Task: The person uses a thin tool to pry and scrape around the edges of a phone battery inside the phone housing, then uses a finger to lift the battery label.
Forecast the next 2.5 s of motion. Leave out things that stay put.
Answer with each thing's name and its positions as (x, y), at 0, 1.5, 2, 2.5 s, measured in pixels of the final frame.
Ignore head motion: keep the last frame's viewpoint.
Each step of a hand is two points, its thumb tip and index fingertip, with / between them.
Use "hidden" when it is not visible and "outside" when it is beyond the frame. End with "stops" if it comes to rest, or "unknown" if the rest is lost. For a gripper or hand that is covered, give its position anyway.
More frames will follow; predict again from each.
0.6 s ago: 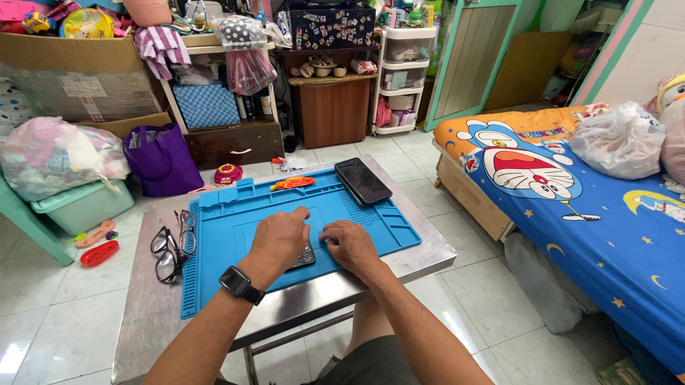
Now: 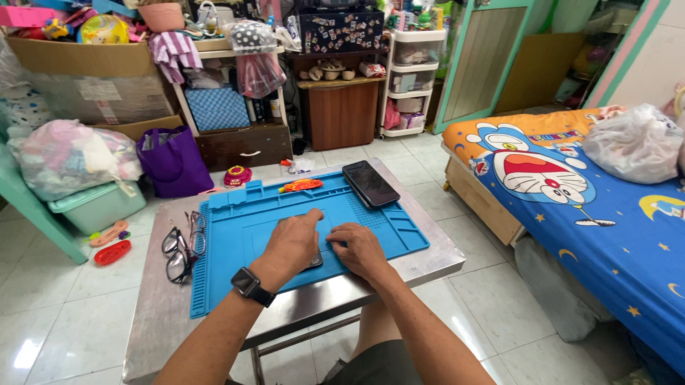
left hand: (313, 231)/(319, 219) (317, 239)/(317, 214) (314, 232)/(315, 218) (310, 233)/(299, 236)

